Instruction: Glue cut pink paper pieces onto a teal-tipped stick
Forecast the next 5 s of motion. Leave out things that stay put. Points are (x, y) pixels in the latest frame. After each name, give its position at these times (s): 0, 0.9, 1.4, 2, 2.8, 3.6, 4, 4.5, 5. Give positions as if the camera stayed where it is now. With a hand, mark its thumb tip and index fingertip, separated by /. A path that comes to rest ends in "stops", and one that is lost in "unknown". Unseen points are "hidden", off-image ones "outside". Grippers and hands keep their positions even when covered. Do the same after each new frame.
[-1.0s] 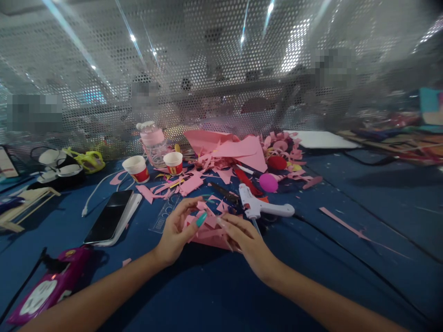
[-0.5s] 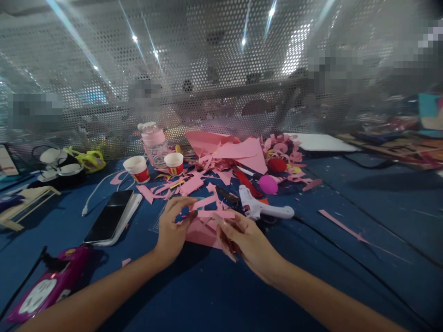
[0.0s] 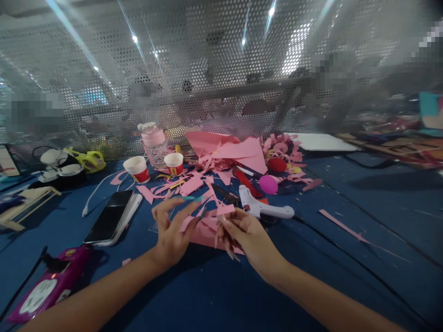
pink paper stick with paper strip: (216, 213) (225, 201) (213, 208) (201, 211) (212, 216) (212, 215) (220, 212) (222, 203) (220, 218)
left hand: (194, 214)/(196, 201) (195, 233)/(197, 205) (205, 219)/(200, 191) (207, 220)/(207, 205) (203, 211)/(201, 201) (208, 222)/(204, 200) (214, 229)/(211, 200) (211, 227)/(210, 202) (209, 234)/(214, 209)
right hand: (219, 217)/(225, 221) (225, 211)/(232, 218) (216, 218)/(220, 226) (204, 229)/(207, 224) (228, 212)/(232, 213) (224, 222)/(218, 221) (231, 212)/(226, 210) (218, 221)/(210, 227) (220, 213)/(227, 212)

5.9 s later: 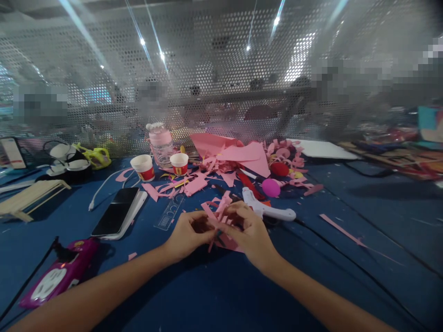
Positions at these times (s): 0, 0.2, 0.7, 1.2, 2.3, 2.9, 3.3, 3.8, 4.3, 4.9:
pink paper stick with paper strip: (217, 218) (205, 207) (209, 217) (213, 209) (209, 210) (213, 208) (224, 206) (220, 208) (219, 211) (214, 209)
left hand: (220, 232)/(219, 226) (213, 217)/(210, 212) (200, 205)/(199, 208) (198, 201)/(193, 198) unknown
right hand: (218, 221)/(222, 217) (213, 230)/(224, 210) (210, 235)/(212, 238) (210, 228)/(217, 232) (212, 231)/(217, 237) (218, 228)/(218, 233) (224, 222)/(228, 227) (226, 224)/(220, 214) (222, 224)/(217, 213) (219, 227)/(215, 220)

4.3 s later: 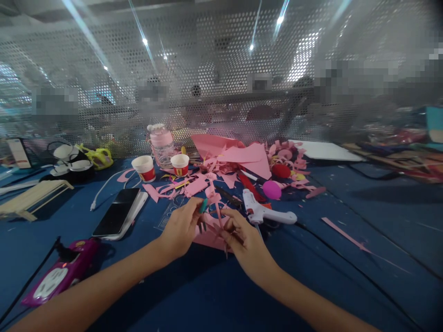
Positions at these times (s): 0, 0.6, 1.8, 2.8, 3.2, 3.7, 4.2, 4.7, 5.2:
pink paper stick with paper strip: (218, 213) (214, 211) stops
left hand: (202, 208)/(208, 210) (210, 210)/(206, 210) (212, 209)/(208, 204) (213, 208)/(213, 201) (212, 207)/(204, 198) (209, 207)/(196, 194) (211, 206)/(201, 199) (215, 216)/(205, 197) (214, 217)/(209, 205)
right hand: (221, 227)/(216, 215) (218, 230)/(214, 222) (214, 235)/(213, 227) (214, 236)/(212, 227) (211, 234)/(211, 226) (211, 234)/(210, 226) (211, 234)/(211, 226) (212, 230)/(215, 224) (211, 232)/(218, 235)

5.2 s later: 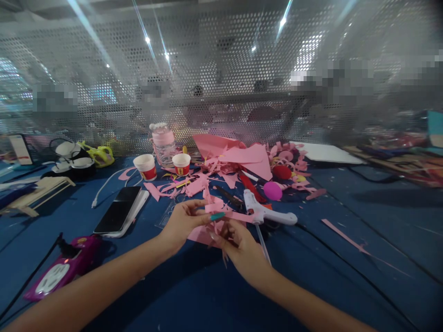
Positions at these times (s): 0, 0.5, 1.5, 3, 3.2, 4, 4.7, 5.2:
pink paper stick with paper strip: (213, 213) (213, 212) (213, 213) (212, 213) (212, 215) (212, 214) (213, 214) (218, 205)
left hand: (216, 216)/(210, 205) (215, 215)/(209, 209) (215, 216)/(212, 206) (213, 213)/(216, 212) (216, 218)/(218, 213) (214, 214)/(212, 204) (215, 218)/(214, 215) (212, 216)/(197, 197)
right hand: (212, 231)/(219, 234) (211, 231)/(217, 232) (209, 233)/(211, 224) (210, 234)/(210, 217) (210, 234)/(210, 222) (208, 233)/(211, 229) (213, 233)/(209, 228) (215, 229)/(213, 226)

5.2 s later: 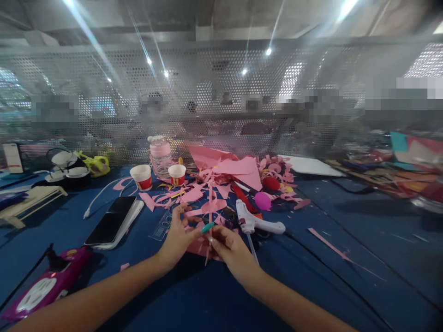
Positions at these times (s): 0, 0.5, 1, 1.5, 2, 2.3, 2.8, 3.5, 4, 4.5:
pink paper stick with paper strip: (210, 214) (213, 215) (200, 223) (197, 215) (198, 215) (197, 213) (200, 211) stops
white hot glue gun: (255, 222) (255, 222) (255, 222) (253, 221) (252, 202) (251, 196) (246, 206) (237, 224) stops
left hand: (204, 225)/(191, 206) (195, 241)/(194, 217) (205, 228)/(206, 227) (203, 222)/(206, 224) (203, 222)/(206, 227) (203, 222)/(205, 226) (207, 225)/(208, 229) (208, 227)/(208, 232) stops
right hand: (207, 237)/(205, 235) (208, 234)/(207, 234) (201, 243)/(200, 245) (274, 236)/(264, 218) (259, 212)/(257, 202) (246, 204)/(249, 210) unknown

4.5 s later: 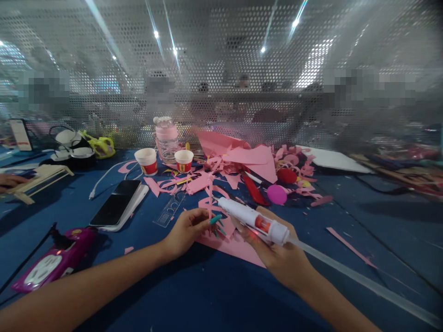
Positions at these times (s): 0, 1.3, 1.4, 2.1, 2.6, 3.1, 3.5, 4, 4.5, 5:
pink paper stick with paper strip: (210, 203) (212, 202) (211, 202) (208, 201) (208, 202) (207, 204) (207, 207) (212, 209) (224, 205) (213, 211)
white hot glue gun: (254, 220) (253, 219) (252, 219) (292, 193) (287, 204) (291, 213) (299, 227) stops
left hand: (218, 219)/(217, 224) (219, 219)/(220, 224) (218, 218)/(220, 223) (216, 215)/(217, 223) (216, 216)/(222, 225) (215, 217)/(223, 221) (217, 218)/(224, 225) (216, 219)/(219, 210) (194, 202)/(178, 176) (209, 208)/(211, 197)
right hand: (241, 224)/(247, 231) (242, 224)/(251, 231) (242, 225)/(252, 231) (279, 199)/(288, 198) (286, 217)/(299, 200) (280, 223)/(290, 206) (226, 239)/(223, 226) (211, 231)/(220, 237) (219, 224)/(225, 235) (211, 232)/(219, 242)

